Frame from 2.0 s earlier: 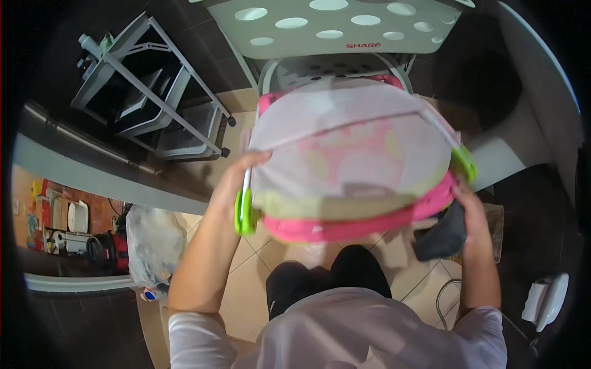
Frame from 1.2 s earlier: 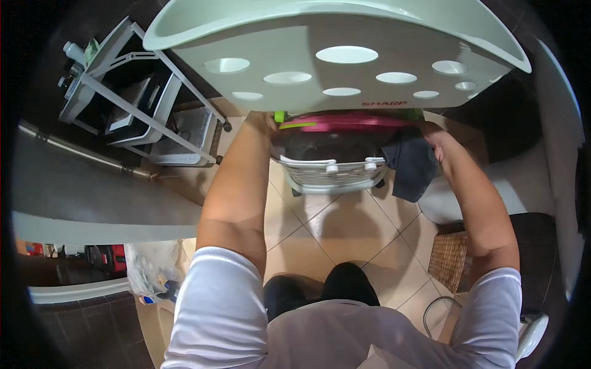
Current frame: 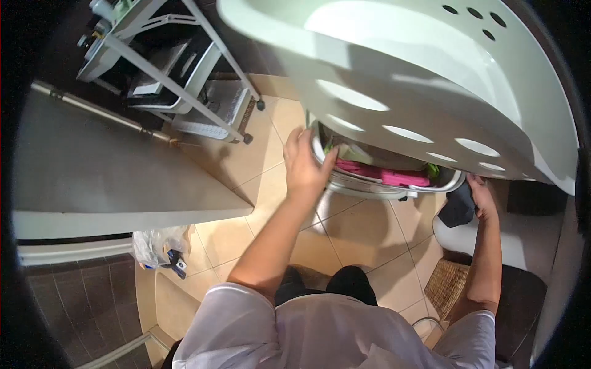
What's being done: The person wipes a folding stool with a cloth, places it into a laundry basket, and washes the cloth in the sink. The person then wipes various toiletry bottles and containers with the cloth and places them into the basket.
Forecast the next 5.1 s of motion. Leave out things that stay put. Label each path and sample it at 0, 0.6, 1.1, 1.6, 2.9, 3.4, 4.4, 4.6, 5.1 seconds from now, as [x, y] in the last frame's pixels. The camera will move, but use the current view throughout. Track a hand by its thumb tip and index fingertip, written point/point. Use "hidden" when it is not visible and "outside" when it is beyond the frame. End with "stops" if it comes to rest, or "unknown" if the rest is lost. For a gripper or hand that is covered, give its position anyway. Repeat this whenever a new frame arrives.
two-tier wheeled laundry basket: [402, 125] [344, 100] [268, 59] [265, 54] [245, 0] stops
dark gray cloth: [458, 207] [415, 197] [348, 165] [343, 168] hidden hidden hidden hidden hidden
left hand: [334, 149]/[309, 129] [272, 132]/[271, 121] [219, 108]/[221, 101] [217, 133]/[215, 134] [139, 237]/[138, 209] [83, 233]/[85, 224] [100, 46]/[90, 49] unknown
right hand: [468, 171]/[466, 168] [420, 157]/[415, 164] [347, 121]/[348, 129] [345, 125]/[351, 126] [414, 283]/[412, 284] [481, 279]/[485, 258] unknown

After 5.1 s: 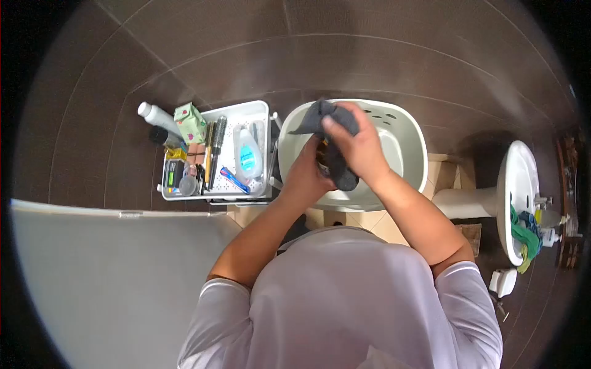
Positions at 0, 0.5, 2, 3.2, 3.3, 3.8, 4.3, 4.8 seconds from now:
dark gray cloth: [332, 138] [380, 141] [431, 215] [523, 213] [522, 216] [522, 180] [532, 173] [531, 185]
brown bottle with white cap: [324, 155] [306, 124] [319, 124] hidden hidden hidden hidden hidden
green cloth: [525, 236] [525, 236] [525, 236] [525, 236] [525, 236] [524, 240] [541, 238] [531, 245]
left hand: [343, 173]/[322, 133] [316, 135]/[300, 108] [329, 134]/[317, 112] [520, 216]/[523, 199] [524, 212]/[524, 202] [526, 179]/[523, 169] [536, 171]/[533, 164] [535, 184]/[533, 179]
right hand: [326, 123]/[329, 108] [404, 122]/[392, 116] [460, 205]/[448, 197] [529, 220]/[531, 207] [534, 216]/[531, 209] [515, 219]/[521, 213] [538, 222]/[540, 220] [534, 250]/[535, 261]

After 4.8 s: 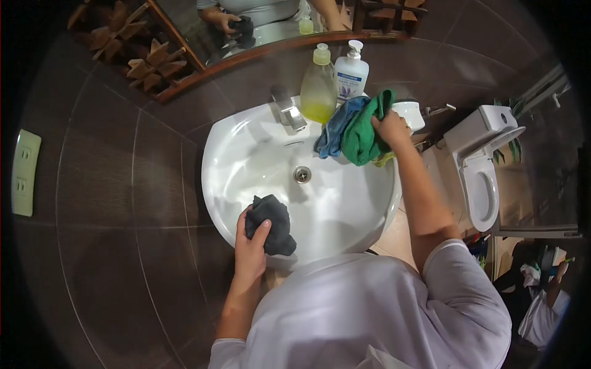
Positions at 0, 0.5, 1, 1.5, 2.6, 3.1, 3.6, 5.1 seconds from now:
dark gray cloth: [271, 224] [284, 187] [315, 154] [307, 154] [313, 156] [310, 155] [311, 186] [304, 175]
left hand: [267, 221]/[256, 204] [281, 175]/[275, 168] [313, 142]/[304, 130] [294, 118]/[300, 118] [312, 146]/[310, 139] [307, 145]/[305, 141] [279, 147]/[291, 146] [291, 141]/[294, 138]
right hand: [374, 116]/[389, 104] [287, 111]/[293, 90] [286, 103]/[288, 93] [282, 104]/[284, 92] [287, 94]/[279, 88] [289, 98]/[279, 85] [284, 157]/[290, 154] [306, 151]/[308, 152]

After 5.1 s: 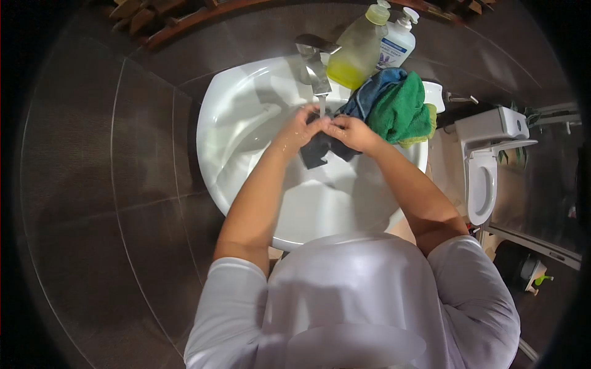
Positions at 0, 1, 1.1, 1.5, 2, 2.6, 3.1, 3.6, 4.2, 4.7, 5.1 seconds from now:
dark gray cloth: [323, 146] [320, 126] [322, 125] [319, 137] [319, 154] [311, 132] [312, 128] [319, 136] [321, 143] [322, 146] [325, 148]
left hand: [315, 105]/[316, 101] [331, 140]/[321, 125] [320, 127]/[309, 111] [322, 124]/[314, 106] [318, 119]/[326, 128] [309, 103]/[311, 106] [297, 112]/[313, 110] [307, 118]/[312, 117] [318, 114]/[320, 107] [309, 107]/[322, 119] [320, 157]/[321, 148]
right hand: [330, 118]/[329, 118] [307, 116]/[313, 116] [318, 109]/[326, 110] [335, 106]/[312, 121] [311, 167]/[309, 159] [302, 144]/[306, 119] [310, 119]/[316, 109] [325, 103]/[329, 98] [322, 124]/[330, 107] [320, 129]/[318, 118] [337, 146]/[333, 140]

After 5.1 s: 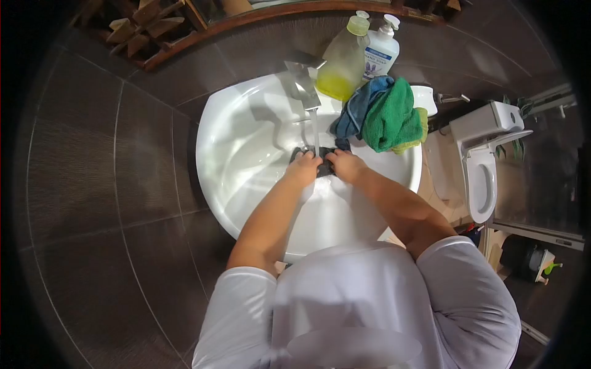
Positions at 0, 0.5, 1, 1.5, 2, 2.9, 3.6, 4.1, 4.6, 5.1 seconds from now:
dark gray cloth: [321, 161] [323, 164] [321, 139] [323, 162] [329, 140] [319, 141] [317, 147] [313, 149] [331, 144] [316, 147]
left hand: [317, 170]/[318, 161] [311, 165]/[313, 160] [295, 128]/[301, 115] [313, 165]/[315, 160] [311, 126]/[303, 110] [319, 146]/[310, 122] [311, 124]/[321, 130] [296, 128]/[303, 134] [329, 124]/[323, 113] [321, 132]/[325, 121]
right hand: [332, 157]/[328, 151] [339, 167]/[332, 154] [351, 132]/[346, 115] [336, 166]/[326, 164] [339, 150]/[330, 124] [336, 137]/[330, 142] [297, 127]/[302, 134] [319, 132]/[323, 115] [330, 79]/[332, 60] [323, 70]/[319, 56]

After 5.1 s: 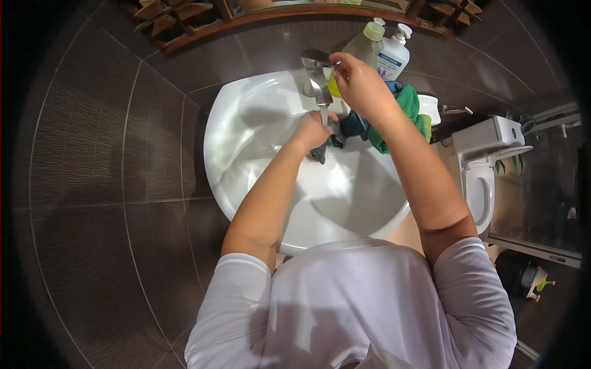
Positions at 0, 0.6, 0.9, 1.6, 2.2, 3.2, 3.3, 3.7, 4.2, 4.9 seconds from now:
dark gray cloth: [323, 143] [336, 137] [338, 153] [340, 148] [341, 152] hidden hidden hidden hidden [337, 204]
left hand: [329, 129]/[334, 119] [331, 147]/[335, 118] [338, 167]/[336, 152] [314, 148]/[320, 131] [336, 184]/[340, 183] [342, 152]/[356, 146] [348, 157]/[363, 154] [340, 180]/[357, 175] [338, 186]/[347, 188] [349, 178]/[349, 172]
right hand: [338, 68]/[335, 56] [348, 122]/[351, 118] [349, 119]/[335, 126] [349, 122]/[350, 117] [344, 124]/[340, 124] [307, 197]/[306, 189] [305, 206]/[304, 200] [303, 218]/[305, 213] [306, 212]/[306, 211] [346, 242]/[347, 232]

